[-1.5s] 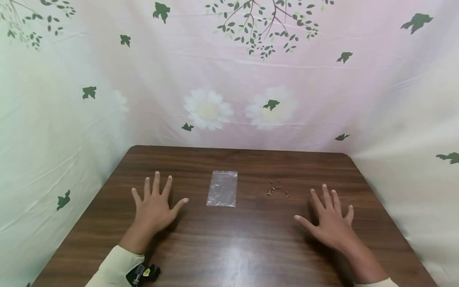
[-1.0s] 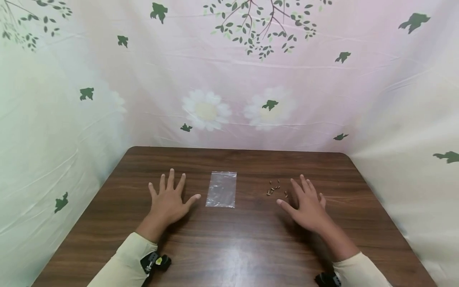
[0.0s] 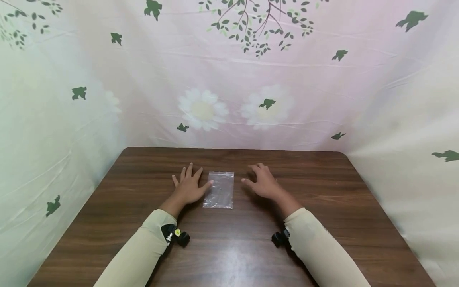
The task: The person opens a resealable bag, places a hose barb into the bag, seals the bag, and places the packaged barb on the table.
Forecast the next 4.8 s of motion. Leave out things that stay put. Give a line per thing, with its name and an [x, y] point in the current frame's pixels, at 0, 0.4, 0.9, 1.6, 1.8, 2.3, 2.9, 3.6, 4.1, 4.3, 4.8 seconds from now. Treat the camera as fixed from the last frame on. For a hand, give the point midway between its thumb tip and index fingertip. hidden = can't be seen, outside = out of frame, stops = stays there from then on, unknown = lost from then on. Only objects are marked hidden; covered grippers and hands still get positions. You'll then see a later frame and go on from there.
right hand: [249, 173] [244, 173] [236, 176] [234, 179] [234, 179] [234, 179] [233, 181] [234, 185] [229, 193] stops

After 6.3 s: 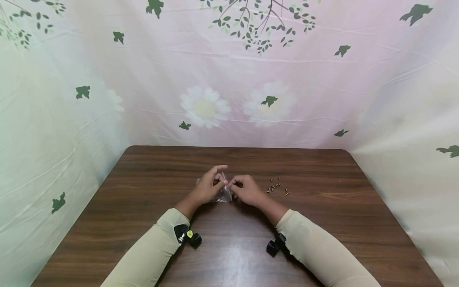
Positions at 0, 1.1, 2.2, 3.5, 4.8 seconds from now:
clear resealable plastic bag: [221, 191] [223, 189] [221, 185] [219, 183] [218, 181]
right hand: [232, 189] [235, 186] [231, 185] [229, 187] [228, 180]

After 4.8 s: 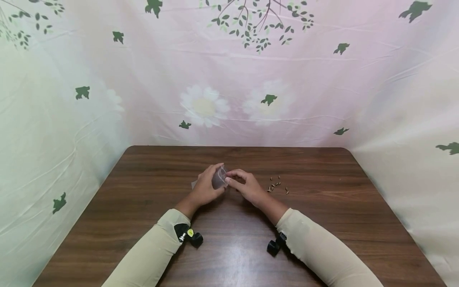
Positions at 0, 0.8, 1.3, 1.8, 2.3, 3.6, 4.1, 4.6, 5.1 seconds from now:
small metal hose barb: [270, 191] [270, 191] [270, 191] [270, 191] [268, 191] [252, 177] [239, 174] [228, 174] hidden
right hand: [229, 178] [253, 174] [270, 172] [271, 186] [272, 194] [257, 180] [243, 176] [232, 177] [242, 174]

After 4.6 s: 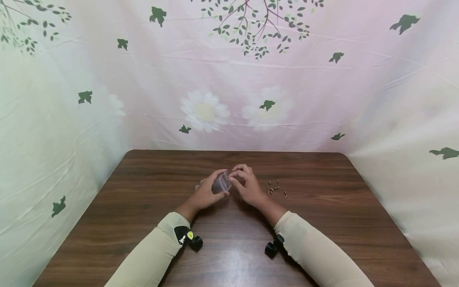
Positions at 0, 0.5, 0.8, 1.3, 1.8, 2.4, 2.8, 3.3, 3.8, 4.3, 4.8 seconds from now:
small metal hose barb: [268, 192] [268, 192] [268, 192] [268, 192] [268, 192] [266, 189] [264, 189] [257, 183] [248, 177] [241, 172] [230, 173]
left hand: [231, 182] [231, 183] [230, 182] [227, 174] [227, 174] [228, 176] stops
right hand: [232, 180] [241, 177] [250, 176] [268, 175] [271, 187] [270, 192] [268, 192] [261, 184] [253, 177] [245, 171] [234, 173]

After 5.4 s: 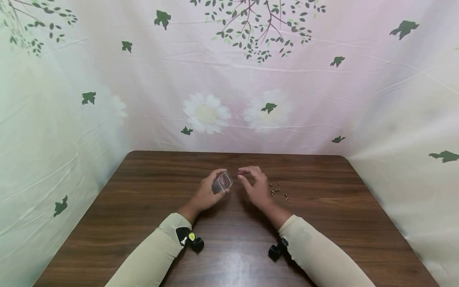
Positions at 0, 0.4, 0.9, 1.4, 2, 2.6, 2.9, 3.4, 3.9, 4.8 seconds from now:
small metal hose barb: [271, 184] [271, 184] [271, 184] [271, 184] [270, 184] [267, 177] [257, 175] [241, 174] [230, 176] hidden
right hand: [241, 174] [257, 175] [273, 176] [276, 183] [275, 186] [272, 179] [261, 177] [245, 176] [234, 178] [261, 175]

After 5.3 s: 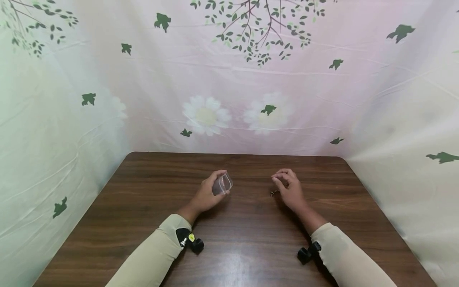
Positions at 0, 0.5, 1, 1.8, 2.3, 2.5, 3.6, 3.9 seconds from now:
small metal hose barb: [273, 193] [273, 193] [273, 193] [271, 192] [268, 184] [263, 182] [232, 180] [230, 180]
right hand: [277, 179] [277, 188] [276, 192] [277, 194] [273, 186] [267, 184] [236, 183] [233, 183]

